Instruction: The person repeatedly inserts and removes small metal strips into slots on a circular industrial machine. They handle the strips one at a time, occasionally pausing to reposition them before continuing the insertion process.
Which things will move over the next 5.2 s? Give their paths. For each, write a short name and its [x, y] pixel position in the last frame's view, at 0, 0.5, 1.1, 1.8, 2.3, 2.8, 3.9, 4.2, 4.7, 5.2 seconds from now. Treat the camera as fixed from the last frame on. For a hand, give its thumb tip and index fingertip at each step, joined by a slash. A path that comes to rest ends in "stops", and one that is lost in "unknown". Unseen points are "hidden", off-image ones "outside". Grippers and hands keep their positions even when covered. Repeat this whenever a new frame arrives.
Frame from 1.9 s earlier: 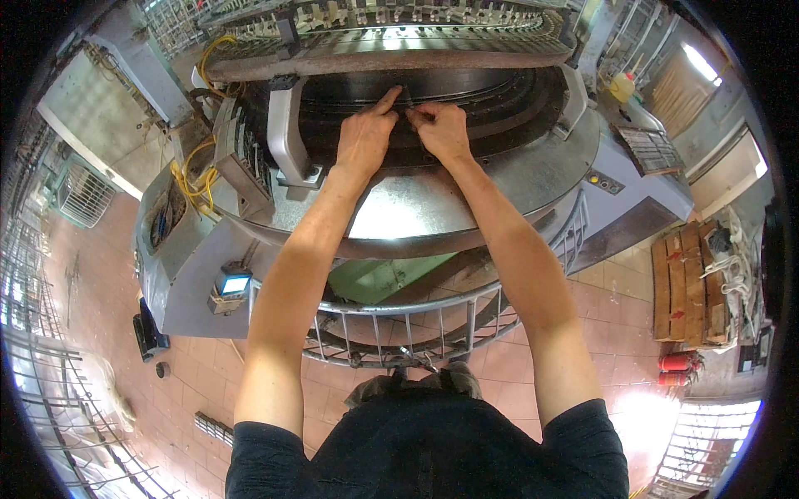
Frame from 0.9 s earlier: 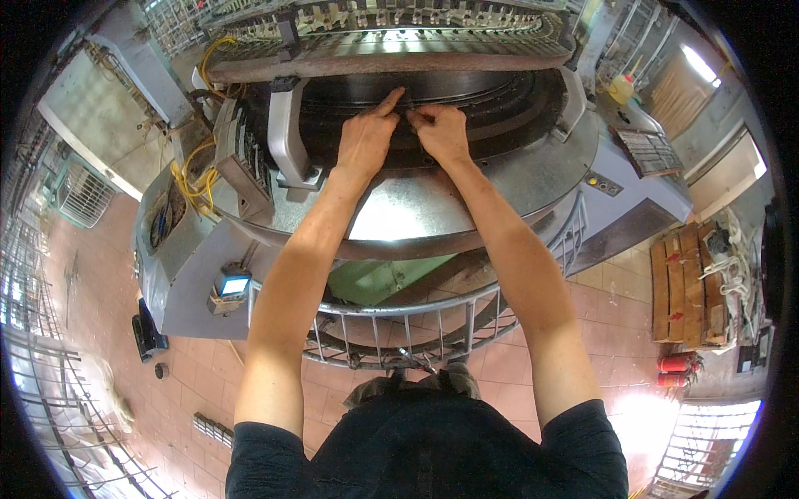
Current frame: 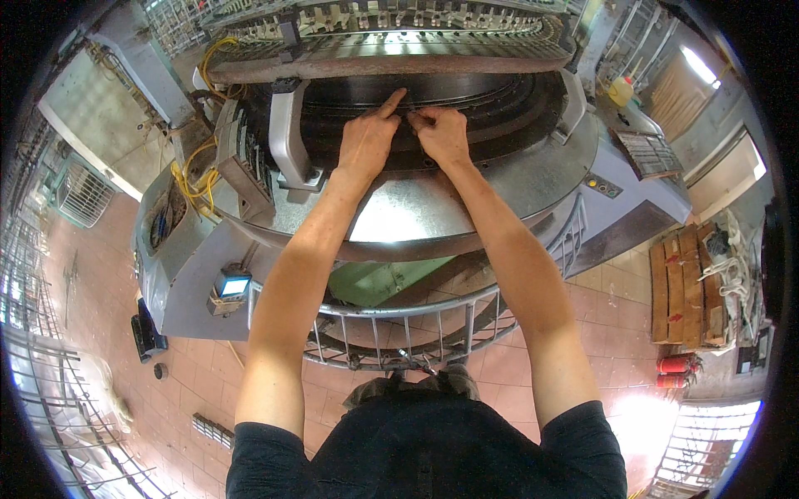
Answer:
bundle of thin metal needles: [409, 105] [409, 105] [410, 105] [401, 122] [402, 124] [404, 124] [366, 128] [370, 133] [401, 121] [394, 119]
left hand: [379, 130]/[393, 122] [379, 129]/[392, 122] [382, 129]/[396, 122] [359, 127]/[396, 101] [354, 126]/[381, 120] [365, 120]/[406, 105] [371, 114]/[373, 107] [370, 119]/[367, 115] [396, 109]/[389, 107] [399, 112]/[401, 102]
right hand: [410, 114]/[416, 115] [411, 115]/[415, 115] [415, 118]/[415, 117] [394, 127]/[401, 138] [405, 137]/[410, 138] [407, 136]/[410, 135] [404, 75]/[400, 73] [405, 74]/[400, 71] [401, 129]/[405, 131] [420, 116]/[422, 119]

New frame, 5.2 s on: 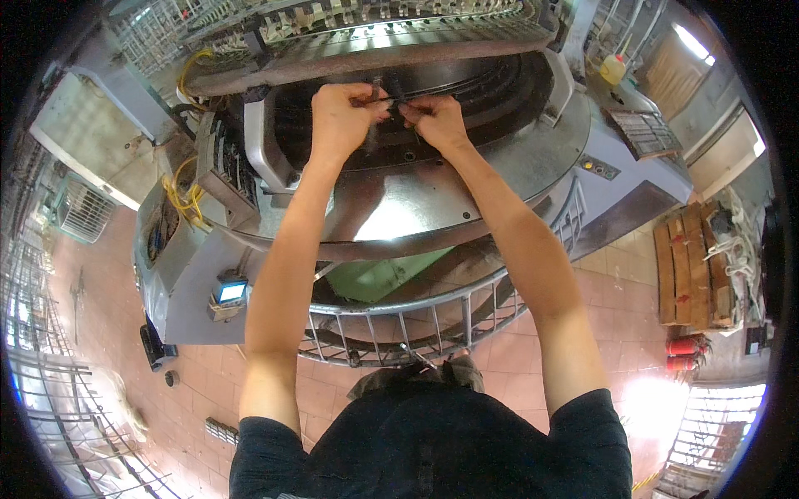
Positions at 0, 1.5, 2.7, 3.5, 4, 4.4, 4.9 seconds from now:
bundle of thin metal needles: [373, 115] [399, 95] [400, 96] [402, 95] [404, 98] [320, 128] [320, 130]
left hand: [377, 107]/[379, 97] [370, 132]/[378, 124] [371, 131]/[379, 123] [373, 128]/[383, 121] [373, 122]/[383, 116] [365, 118]/[373, 112] [372, 118]/[392, 94]
right hand: [402, 109]/[405, 111] [403, 108]/[405, 108] [403, 109]/[405, 107] [404, 108]/[407, 107] [401, 108]/[404, 104] [400, 116]/[408, 121] [409, 133]/[409, 131]

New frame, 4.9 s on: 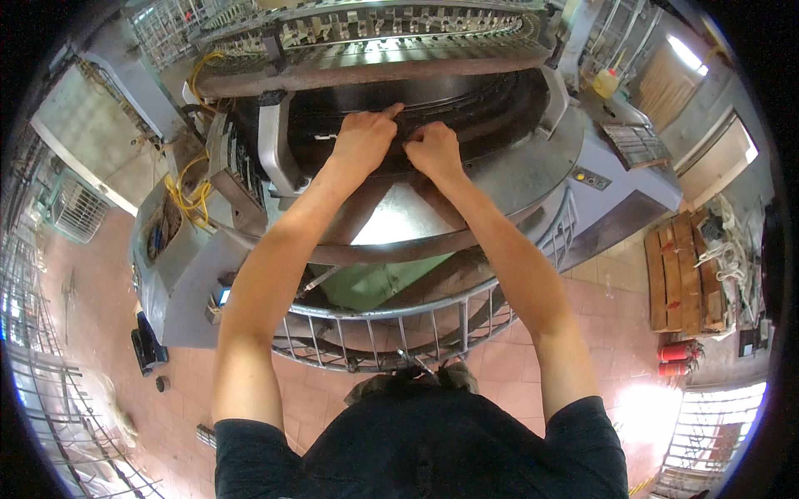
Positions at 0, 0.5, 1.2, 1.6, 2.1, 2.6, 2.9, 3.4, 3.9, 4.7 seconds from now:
bundle of thin metal needles: [327, 137] [403, 115] [319, 126] [365, 154] [372, 142] [408, 125] [412, 108] stops
left hand: [377, 128]/[397, 106] [368, 120]/[399, 93] [371, 104]/[374, 100] [376, 129]/[381, 121] [370, 128]/[370, 122] [404, 112]/[400, 106] [397, 124]/[396, 119] [398, 135]/[405, 120] stops
right hand: [411, 143]/[411, 142] [405, 131]/[406, 131] [390, 92]/[400, 92] [393, 90]/[392, 88] [396, 82]/[393, 84] [408, 129]/[407, 133] [418, 121]/[418, 118] stops

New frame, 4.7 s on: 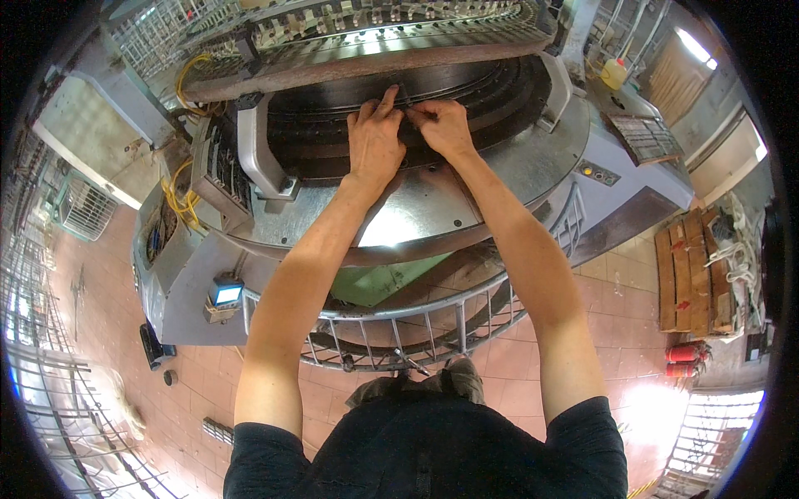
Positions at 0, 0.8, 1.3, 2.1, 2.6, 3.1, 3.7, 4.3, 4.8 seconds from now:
bundle of thin metal needles: [407, 99] [408, 99] [408, 101] [407, 130] [407, 126] [397, 88] hidden hidden hidden
left hand: [388, 135]/[396, 119] [387, 137]/[398, 120] [390, 136]/[398, 125] [378, 128]/[390, 112] [379, 116]/[402, 89] [368, 89]/[372, 81] [348, 113]/[365, 106] [357, 147]/[367, 130] [390, 120]/[392, 110]
right hand: [412, 112]/[410, 108] [412, 112]/[411, 110] [412, 112]/[412, 109] [406, 130]/[415, 141] [409, 134]/[413, 133] [389, 86]/[403, 86] [397, 72]/[395, 73] [368, 93]/[364, 91] [449, 123]/[446, 116]

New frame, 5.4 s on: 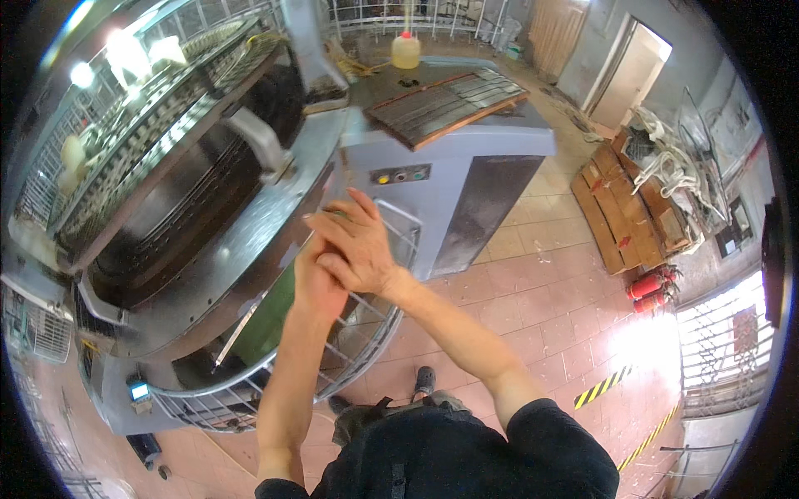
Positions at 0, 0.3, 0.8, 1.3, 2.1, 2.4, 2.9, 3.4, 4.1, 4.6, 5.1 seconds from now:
bundle of thin metal needles: hidden hidden [383, 122] [375, 116] [226, 198] [239, 327] [213, 439] [208, 441] [213, 444] [171, 399] [173, 399]
air blow gun with hose: hidden hidden hidden hidden hidden hidden [271, 427] [263, 442] [171, 273] [209, 472] [218, 470]
left hand: [311, 219]/[338, 201] [379, 191]/[369, 175] [371, 149]/[369, 141] [376, 126]/[368, 114] [246, 216]/[227, 205] [252, 328]/[230, 325] [221, 438]/[206, 431] [216, 446]/[200, 435] [215, 444]/[199, 434] [179, 404]/[160, 389] [180, 402]/[166, 390]
right hand: [315, 258]/[314, 217] [417, 155]/[416, 150] [394, 123]/[393, 120] [387, 118]/[390, 114] [338, 216]/[334, 213] [354, 351]/[351, 342] [298, 422]/[302, 400] [294, 414]/[297, 406] [189, 260]/[210, 263] [250, 425]/[267, 416] [259, 426]/[271, 417]

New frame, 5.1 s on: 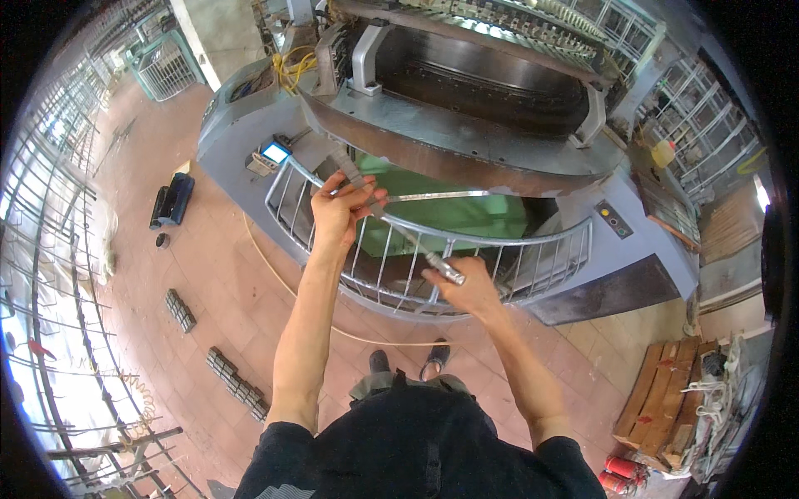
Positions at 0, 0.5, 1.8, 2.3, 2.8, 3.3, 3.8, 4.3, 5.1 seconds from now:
bundle of thin metal needles: [357, 182] [419, 221] [452, 225] [451, 229] [449, 216] [452, 206] [463, 244] [509, 313] [538, 357]
air blow gun with hose: [443, 267] [492, 293] hidden hidden hidden hidden hidden [499, 304] [499, 304]
left hand: [367, 190]/[355, 169] [428, 232]/[419, 204] [454, 235]/[462, 223] [448, 237]/[458, 226] [452, 223]/[458, 213] [457, 213]/[461, 206] [464, 254]/[473, 245] [511, 322]/[515, 314] [539, 365]/[544, 358]
right hand: [426, 273]/[438, 276] [486, 292]/[494, 281] [458, 201]/[456, 209] [455, 200]/[455, 208] [461, 192]/[455, 200] [456, 191]/[452, 198] [481, 220]/[476, 224] [524, 298]/[519, 293] [554, 336]/[546, 333]

